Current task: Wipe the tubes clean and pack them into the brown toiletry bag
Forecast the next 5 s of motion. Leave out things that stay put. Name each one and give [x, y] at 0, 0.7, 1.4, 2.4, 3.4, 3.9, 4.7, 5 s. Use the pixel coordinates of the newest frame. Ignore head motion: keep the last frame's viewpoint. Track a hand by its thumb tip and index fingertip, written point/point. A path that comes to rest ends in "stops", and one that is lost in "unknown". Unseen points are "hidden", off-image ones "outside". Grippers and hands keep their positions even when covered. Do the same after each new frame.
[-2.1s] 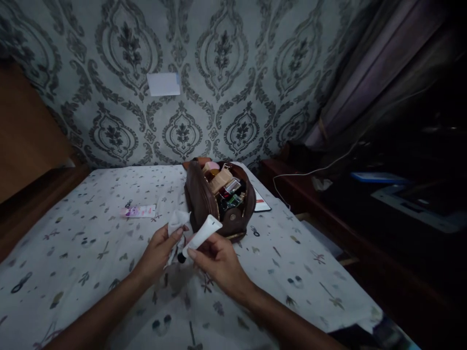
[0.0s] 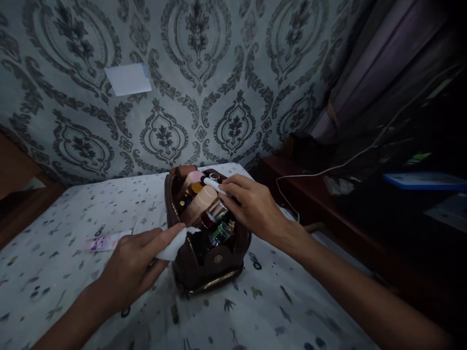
white wipe: [174, 245] [176, 244] [174, 245] [175, 244] [174, 243] [90, 226] [103, 245] [117, 279]
pink and white tube: [107, 241] [107, 241] [107, 241] [107, 241] [107, 241] [107, 241] [118, 245] [130, 284]
left hand: [164, 249]/[184, 226] [163, 248]/[184, 225] [163, 246]/[184, 226] [164, 248]/[184, 224] [166, 249]/[185, 224] [92, 235]/[97, 230] [102, 249]/[103, 246] [136, 292]/[138, 283]
right hand: [220, 193]/[217, 197] [203, 172]/[192, 173] [210, 170]/[201, 173] [220, 191]/[224, 201] [223, 196]/[224, 204] [225, 198]/[218, 197] outside/[158, 349] [139, 335]/[139, 287]

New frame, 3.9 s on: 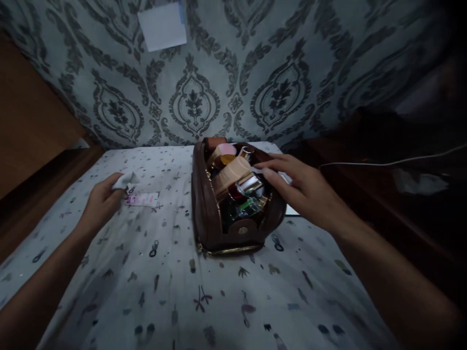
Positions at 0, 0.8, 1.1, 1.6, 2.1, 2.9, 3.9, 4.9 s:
white wipe: [125, 182] [135, 202] [148, 228] [148, 233] [132, 230] [129, 243] [145, 251] [142, 254]
pink and white tube: [143, 199] [149, 205] [159, 242] [158, 242] [121, 277] [123, 273] [137, 268] [149, 264]
left hand: [127, 190]/[131, 187] [134, 204]/[135, 202] [163, 241]/[164, 236] [144, 230]/[159, 225] [141, 222]/[149, 227] [135, 216]/[134, 229] [150, 247]/[150, 249] [149, 245]/[159, 238]
right hand: [261, 171]/[250, 170] [187, 290]/[180, 287] [166, 273]/[165, 239] [168, 242]/[166, 236] [134, 277]/[142, 267] [135, 273]/[148, 262] [145, 265]/[153, 267] [156, 255]/[165, 250]

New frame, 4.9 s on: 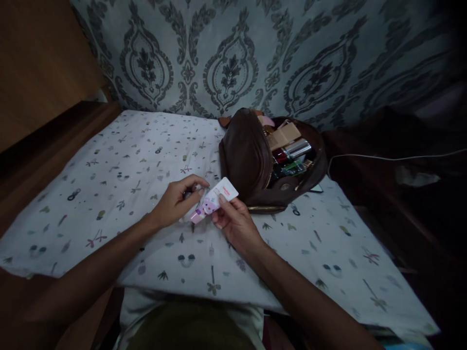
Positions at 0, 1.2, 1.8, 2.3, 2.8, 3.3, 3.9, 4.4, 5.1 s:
white wipe: [194, 197] [195, 202] [200, 220] [202, 216] hidden hidden [303, 111] [280, 112] [238, 146]
pink and white tube: [213, 200] [207, 198] [211, 198] [214, 190] [346, 130] [309, 109] [335, 104] [344, 70] [270, 126]
left hand: [204, 189]/[208, 187] [207, 183]/[203, 184] [215, 204]/[211, 201] [215, 195]/[207, 198] [247, 141]/[263, 134] [259, 136]/[260, 135] [364, 89]/[337, 93] [314, 74]/[305, 89] [258, 131]/[244, 123]
right hand: [217, 196]/[214, 198] [205, 211]/[206, 217] [207, 211]/[211, 218] [228, 201]/[222, 216] [388, 131]/[343, 151] [332, 95]/[331, 111] [359, 35]/[353, 56] [350, 84]/[360, 70] [270, 127]/[263, 123]

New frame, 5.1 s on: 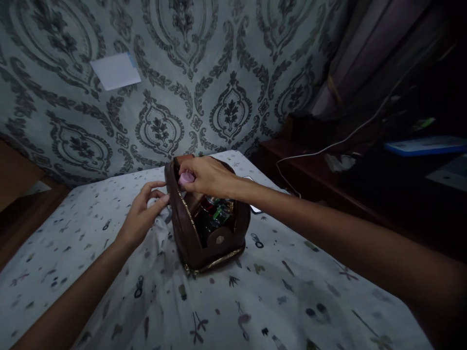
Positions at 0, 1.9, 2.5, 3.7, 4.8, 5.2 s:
white wipe: [162, 210] [168, 212] [166, 193] [166, 193] hidden hidden
left hand: [171, 194]/[165, 182] [177, 187]/[173, 175] [174, 169]/[166, 172] [174, 166]/[166, 171] [177, 165]/[177, 163] [178, 165]/[177, 163]
right hand: [185, 182]/[181, 178] [205, 149]/[197, 162] [186, 161]/[185, 165] [193, 167]/[186, 166] [178, 142]/[182, 140] [183, 140]/[184, 135]

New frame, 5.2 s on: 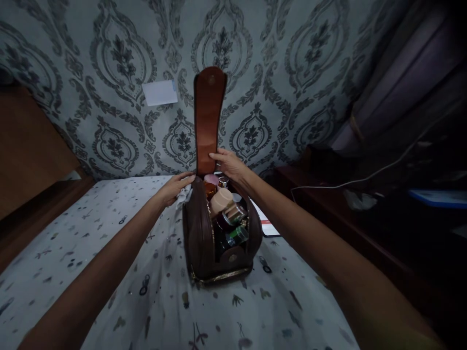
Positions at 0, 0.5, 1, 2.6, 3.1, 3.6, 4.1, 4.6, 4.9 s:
brown toiletry bag: [221, 229] [222, 226] [222, 229] [222, 234] [236, 243] stops
left hand: [199, 176]/[197, 174] [202, 181]/[202, 171] [216, 201]/[215, 198] [216, 203]/[217, 195] [223, 208]/[226, 192] [220, 208]/[224, 193] [227, 206]/[229, 191] [227, 203]/[231, 192] [239, 231]/[240, 224]
right hand: [207, 155]/[208, 151] [215, 172]/[219, 169] [220, 178]/[222, 174] [223, 194]/[215, 185] [237, 179]/[218, 176] [239, 196]/[221, 180] [242, 177]/[223, 170] stops

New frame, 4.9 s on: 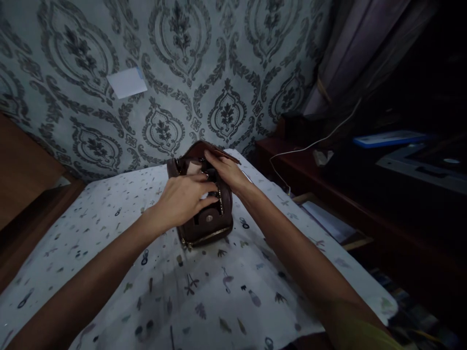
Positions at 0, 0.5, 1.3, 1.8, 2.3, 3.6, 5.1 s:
beige tube: [193, 169] [194, 167] [177, 151] [194, 180] [185, 185] [188, 190] [189, 183]
left hand: [212, 196]/[215, 192] [193, 171]/[191, 166] [184, 149]/[164, 132] [190, 194]/[197, 193] [185, 207]/[195, 205] [181, 215]/[198, 200] [172, 193]/[192, 183]
right hand: [203, 150]/[194, 150] [204, 150]/[194, 150] [206, 148]/[195, 145] [205, 148]/[196, 146] [206, 148]/[195, 148] [199, 154]/[202, 165] unknown

